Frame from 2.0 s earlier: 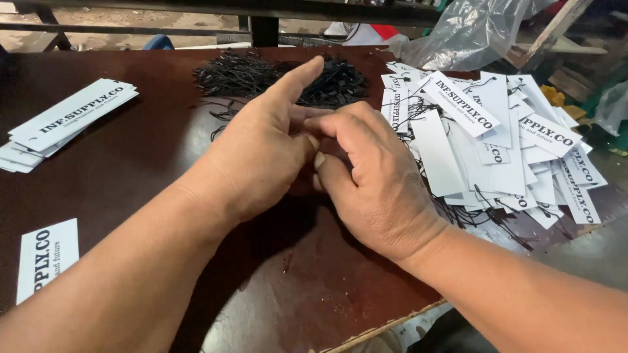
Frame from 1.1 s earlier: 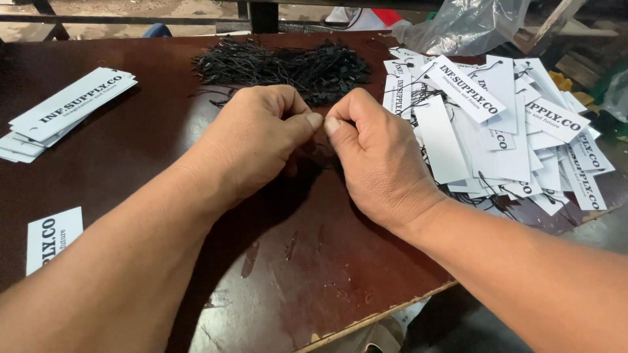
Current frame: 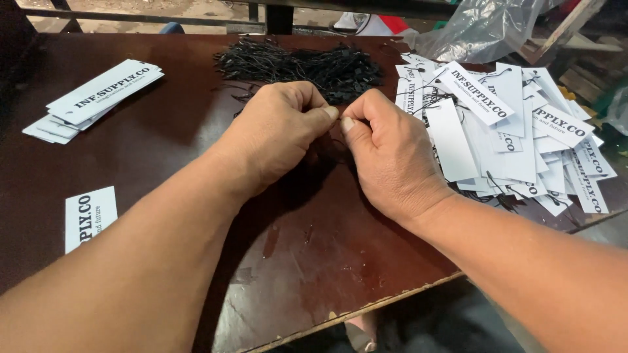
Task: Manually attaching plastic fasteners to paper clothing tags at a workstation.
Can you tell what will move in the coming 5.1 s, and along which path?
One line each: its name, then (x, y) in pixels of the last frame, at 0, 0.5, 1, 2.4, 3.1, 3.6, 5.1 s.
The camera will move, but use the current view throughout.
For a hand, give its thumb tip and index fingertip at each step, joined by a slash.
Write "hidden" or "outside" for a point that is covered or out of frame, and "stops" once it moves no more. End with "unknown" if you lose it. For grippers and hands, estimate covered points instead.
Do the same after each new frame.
black string fastener: (337, 139) (337, 140) (337, 135) (341, 151) stops
white printed paper tag: (104, 89) (104, 89) (104, 89) (128, 79) (124, 78) (125, 84) (96, 71)
left hand: (335, 113)/(317, 129) (331, 118)/(318, 132) (331, 126)/(329, 134) (144, 98)/(105, 101) (75, 98)/(69, 88) (121, 103)/(109, 97) (102, 68)/(31, 90)

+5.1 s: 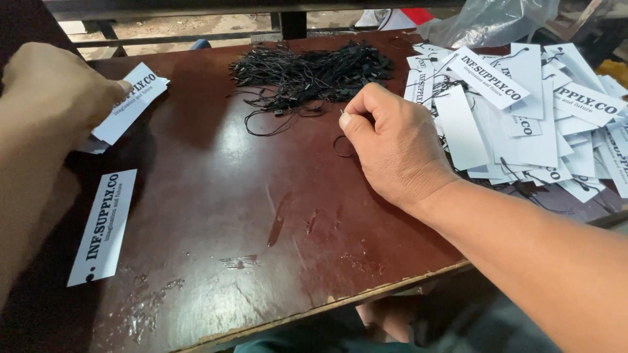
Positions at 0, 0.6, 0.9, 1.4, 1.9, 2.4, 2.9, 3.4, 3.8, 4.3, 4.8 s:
black string fastener: (341, 143) (341, 144) (341, 143) (341, 144) (340, 142) (340, 143) (342, 143) (341, 142) (340, 143) (341, 142) (341, 130)
white printed paper tag: (129, 86) (121, 86) (123, 90) (136, 86) (177, 101) (163, 88) (156, 93) (212, 71) (288, 68) (318, 157) (322, 162)
white printed paper tag: hidden hidden (143, 112) (157, 116) (179, 128) (197, 130) stops
left hand: (134, 83)/(80, 106) (99, 92)/(103, 103) (111, 94)/(111, 96) (128, 91)/(131, 102) (162, 114)/(164, 114) (157, 89)/(143, 111) (140, 87)/(137, 93) (219, 87)/(187, 44) (277, 78)/(265, 86) (315, 144)/(333, 141) (337, 118)/(339, 133)

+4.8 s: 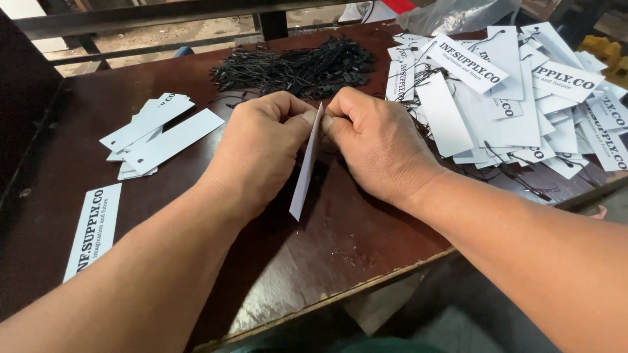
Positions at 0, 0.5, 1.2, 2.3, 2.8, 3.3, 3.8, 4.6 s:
black string fastener: (325, 127) (327, 112) (329, 90) hidden (489, 46) stops
white printed paper tag: (307, 162) (317, 161) (347, 129) (493, 41) (500, 75) stops
black string fastener: hidden hidden hidden hidden (285, 109) (301, 107) (286, 103) (319, 90)
left hand: (319, 116)/(323, 131) (304, 112)/(303, 128) (253, 93)/(251, 101) (286, 119)/(284, 127) (251, 117)/(264, 114) (293, 103)/(283, 110) (272, 96)/(272, 102) (303, 94)/(298, 96)
right hand: (325, 117)/(335, 132) (329, 115)/(333, 144) (359, 107)/(366, 119) (595, 24)/(577, 35) (349, 98)/(334, 100) (313, 111)/(314, 116) (293, 105)/(290, 106) (334, 67)/(333, 81)

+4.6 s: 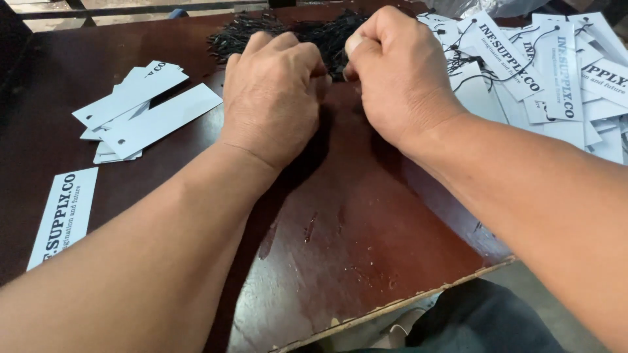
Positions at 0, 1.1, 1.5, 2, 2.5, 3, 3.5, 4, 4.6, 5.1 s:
white printed paper tag: (162, 121) (162, 121) (162, 121) (162, 121) (179, 115) (193, 73) (340, 73) (331, 126) (332, 144) (351, 136)
black string fastener: (343, 73) (483, 61) (347, 116) (335, 124) (350, 137) (347, 141) (358, 137) (363, 135) (368, 125) (362, 119)
left hand: (321, 75)/(314, 77) (261, 57)/(265, 71) (320, 77)/(308, 93) (327, 95)/(306, 123) (190, 118)/(166, 110) (191, 62)/(192, 33) (318, 86)/(309, 92) (310, 126)/(337, 95) (332, 128)/(365, 101) (344, 113)/(368, 105)
right hand: (363, 45)/(360, 63) (509, 38)/(495, 42) (381, 87)/(366, 66) (337, 121)/(350, 130) (351, 113)/(354, 132) (349, 116)/(351, 134) (366, 103)/(364, 116) (370, 105)/(367, 114) (369, 95)/(367, 107) (363, 103)/(365, 114)

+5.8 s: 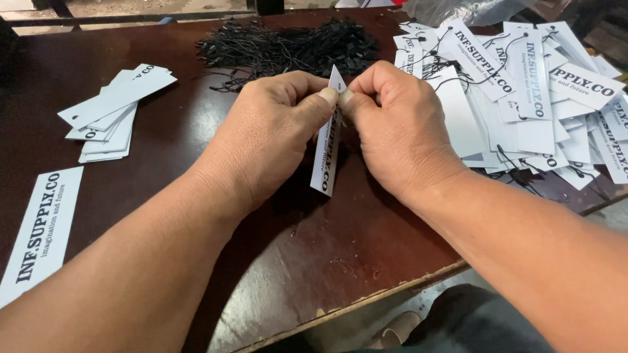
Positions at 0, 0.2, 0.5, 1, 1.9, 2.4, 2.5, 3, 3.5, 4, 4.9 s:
white printed paper tag: (329, 132) (330, 128) (327, 124) (322, 133) (316, 147) (315, 152) (313, 151) (333, 122) (342, 115) (379, 75) (513, 29)
black string fastener: (344, 118) (344, 119) (340, 119) (344, 116) hidden hidden hidden (309, 87) (322, 74) (366, 41) hidden
left hand: (333, 95)/(348, 112) (336, 90)/(346, 101) (335, 84)/(348, 87) (339, 87)/(352, 90) (327, 101)/(323, 109) (310, 84)/(300, 110) (306, 82)/(298, 109) (284, 71)/(287, 95) (217, 40)/(222, 49) (238, 49)/(241, 73) (256, 51)/(262, 59)
right hand: (345, 96)/(351, 112) (341, 95)/(350, 114) (335, 94)/(344, 114) (346, 90)/(352, 110) (338, 107)/(337, 122) (325, 119)/(335, 138) (314, 128)/(309, 125) (357, 106)/(346, 91) (366, 104)/(349, 94) (377, 102)/(394, 48) (518, 30)/(527, 8)

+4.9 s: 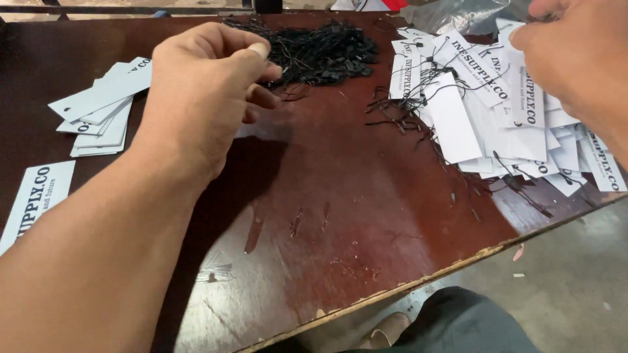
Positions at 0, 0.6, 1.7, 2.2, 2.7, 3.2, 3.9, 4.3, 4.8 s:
white printed paper tag: (512, 37) (523, 45) stops
black string fastener: hidden hidden hidden (365, 85) (375, 111) (368, 107) (356, 101) (382, 107) (387, 97)
left hand: (265, 47)/(269, 56) (297, 100)/(302, 94) (295, 97)/(303, 99) (349, 96)/(355, 94) (324, 72)/(337, 52) (335, 95)/(338, 93) (330, 82)/(335, 83) (324, 72)/(328, 72) (295, 54)/(302, 49)
right hand: (519, 38)/(528, 17) (381, 69)/(370, 68) (386, 69)/(371, 68) (378, 94)/(371, 89) (397, 100)/(376, 97) (367, 102)/(348, 100) (376, 85)/(378, 105) (417, 72)/(411, 80) (406, 72)/(402, 90)

